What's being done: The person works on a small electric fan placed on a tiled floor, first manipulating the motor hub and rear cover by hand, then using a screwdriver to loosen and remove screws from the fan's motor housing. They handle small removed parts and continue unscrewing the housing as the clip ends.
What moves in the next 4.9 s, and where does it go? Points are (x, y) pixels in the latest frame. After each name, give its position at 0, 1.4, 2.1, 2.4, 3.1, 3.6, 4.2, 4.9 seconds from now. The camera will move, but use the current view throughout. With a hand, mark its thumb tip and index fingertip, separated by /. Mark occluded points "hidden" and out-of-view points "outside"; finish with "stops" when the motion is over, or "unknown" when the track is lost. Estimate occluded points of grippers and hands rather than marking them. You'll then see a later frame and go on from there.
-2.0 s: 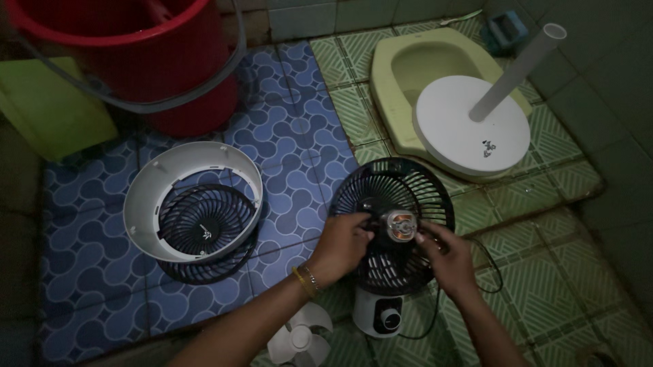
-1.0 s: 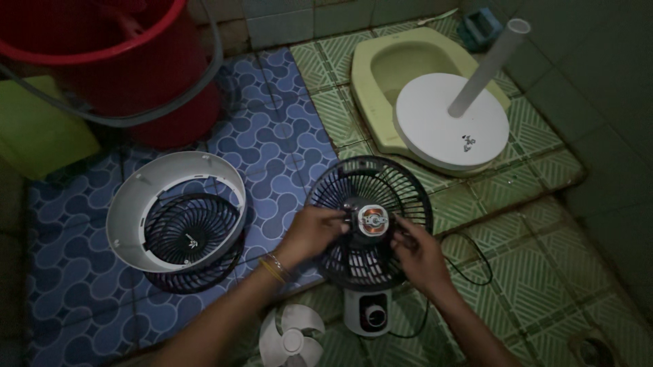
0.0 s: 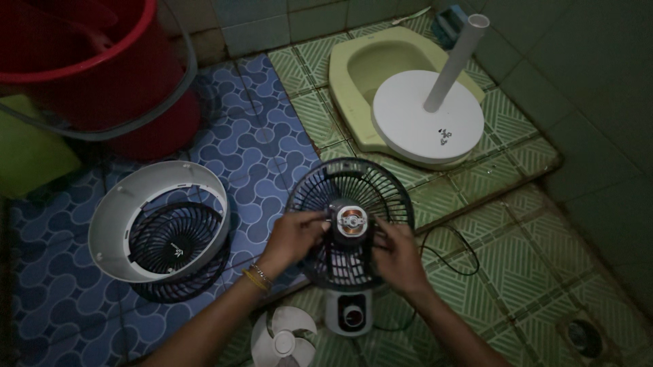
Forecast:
small electric fan with black grille and white body: (350, 236) (335, 233) (335, 235) (334, 233) (332, 233) (332, 235) (330, 227) (338, 224)
left hand: (326, 226)/(325, 217) (350, 233)/(307, 196) (352, 236)/(310, 196) (348, 233)/(307, 195) (345, 235)/(305, 197) (345, 235)/(305, 199) (344, 224)/(307, 195) (355, 219)/(309, 194)
right hand: (379, 249)/(378, 219) (355, 259)/(363, 200) (383, 255)/(387, 209) (413, 252)/(416, 213) (421, 271)/(414, 256) (412, 293)/(405, 276) outside outside

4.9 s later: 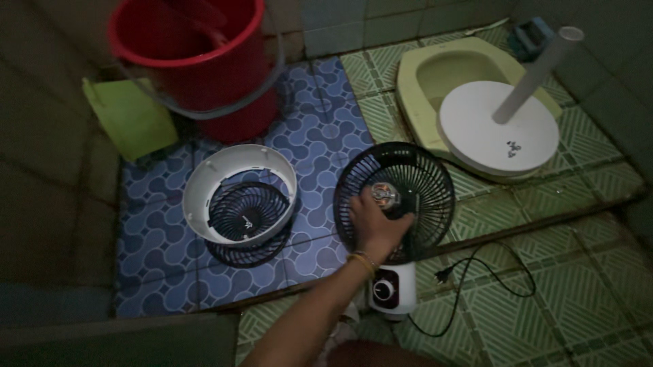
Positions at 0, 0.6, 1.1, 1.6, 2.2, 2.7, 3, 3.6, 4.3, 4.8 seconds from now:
small electric fan with black grille and white body: (394, 217) (381, 214) (390, 205) (408, 190) (415, 191) (422, 188) (420, 188) (429, 187) (435, 187) (418, 194)
left hand: (412, 215)/(369, 186) (395, 211)/(356, 186) (379, 204)/(355, 176) (396, 197)/(366, 159) (419, 206)/(375, 165) (428, 207)/(384, 164) (425, 205)/(381, 164) (432, 210)/(388, 159) (439, 210)/(387, 152) (425, 210)/(376, 164)
right hand: (357, 358)/(357, 363) (413, 292)/(407, 289) (407, 296)/(415, 244) (413, 288)/(435, 235) (401, 259)/(439, 213) (406, 259)/(443, 218) (403, 256)/(437, 218) (406, 257)/(440, 222) (409, 256)/(436, 227) (399, 260)/(426, 229)

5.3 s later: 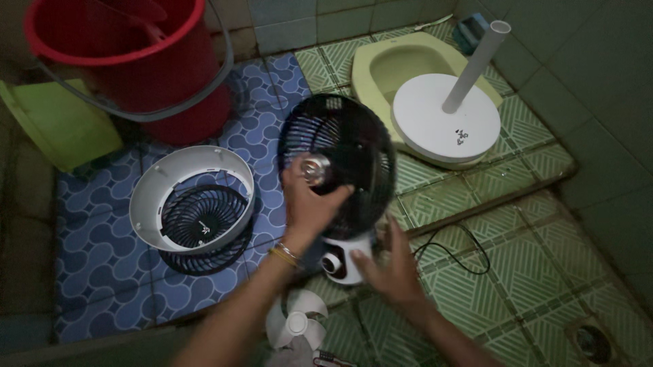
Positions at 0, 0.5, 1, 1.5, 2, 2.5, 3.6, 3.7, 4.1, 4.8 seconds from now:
small electric fan with black grille and white body: (340, 181) (310, 166) (323, 198) (322, 213) (326, 217) (330, 216) (334, 215) (334, 218) (338, 217) (352, 219)
screwdriver with stars-and-stripes handle: (335, 360) (330, 358) (408, 305) (501, 240) (547, 180) (527, 159) (502, 184) (480, 195) (449, 209) (482, 224)
left hand: (348, 188)/(306, 155) (316, 168)/(281, 144) (334, 197)/(301, 169) (337, 210)/(306, 182) (341, 212)/(312, 183) (345, 213)/(314, 183) (353, 211)/(313, 172) (353, 214)/(317, 178) (360, 217)/(325, 179) (379, 226)/(350, 180)
right hand: (355, 251)/(379, 217) (332, 355)/(336, 349) (346, 360)/(347, 351) (489, 239)/(486, 238) (518, 174)/(530, 179) (508, 163)/(519, 162) (473, 188)/(476, 190) (451, 202)/(453, 198) (418, 218)/(421, 215) (449, 222)/(453, 220)

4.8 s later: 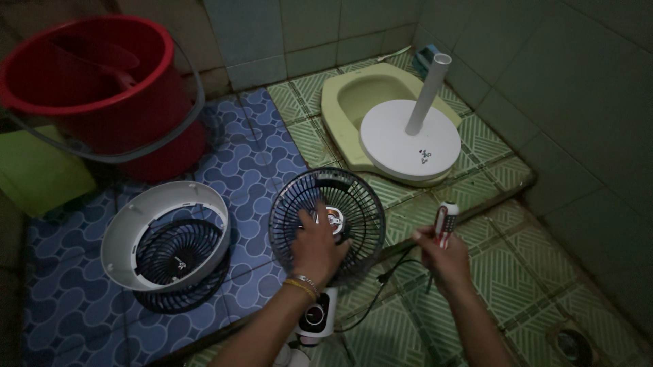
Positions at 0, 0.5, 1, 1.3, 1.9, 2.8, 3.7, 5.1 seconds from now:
screwdriver with stars-and-stripes handle: (442, 234) (442, 239) (403, 240) (383, 239) (361, 254) (408, 254) (406, 266) (395, 281)
left hand: (350, 245)/(319, 202) (351, 245)/(320, 202) (345, 247)/(315, 202) (320, 244)/(298, 208) (328, 277)/(331, 270) (321, 264)/(329, 258) (321, 262)/(326, 261) (331, 254)/(340, 249)
right hand: (417, 236)/(421, 233) (417, 242)/(422, 238) (377, 250)/(380, 245) (357, 251)/(362, 246) (339, 272)/(343, 271) (413, 241)/(386, 247) (384, 261)/(373, 255) (392, 295)/(390, 278)

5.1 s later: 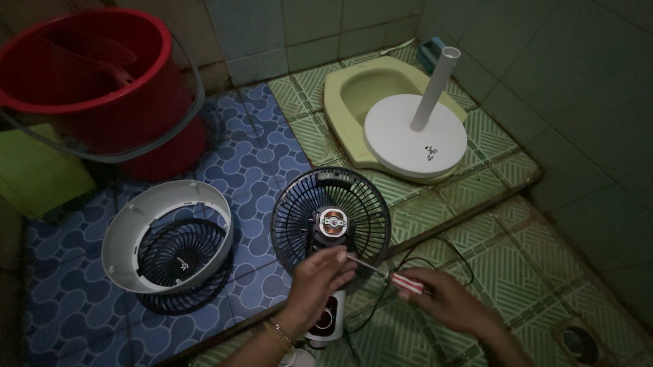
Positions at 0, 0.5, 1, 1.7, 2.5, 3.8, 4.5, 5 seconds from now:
screwdriver with stars-and-stripes handle: (404, 282) (415, 271) (432, 254) (416, 240) (406, 232) (404, 227) stops
left hand: (339, 256)/(347, 250) (344, 248)/(328, 224) (361, 246)/(317, 201) (350, 241)/(317, 206) (346, 240)/(315, 205) stops
right hand: (402, 297)/(398, 279) (413, 282)/(412, 263) (432, 266)/(432, 248) (426, 251)/(421, 234) (416, 241)/(413, 227) (428, 231)/(427, 220) (427, 232)/(427, 216) (426, 219)/(426, 212)

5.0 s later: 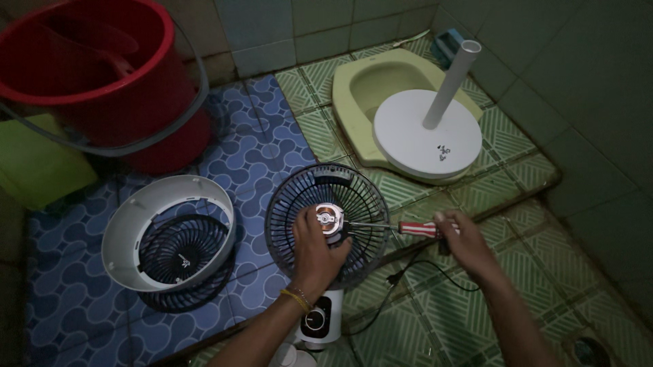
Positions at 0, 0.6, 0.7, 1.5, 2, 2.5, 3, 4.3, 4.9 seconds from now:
right hand: (435, 225)/(436, 216) (441, 230)/(440, 223) (436, 232)/(433, 227) (440, 232)/(438, 230) (439, 235)/(437, 225) (442, 229)/(439, 229) (440, 238)/(442, 228) (440, 230)/(438, 229) (438, 238)/(436, 228)

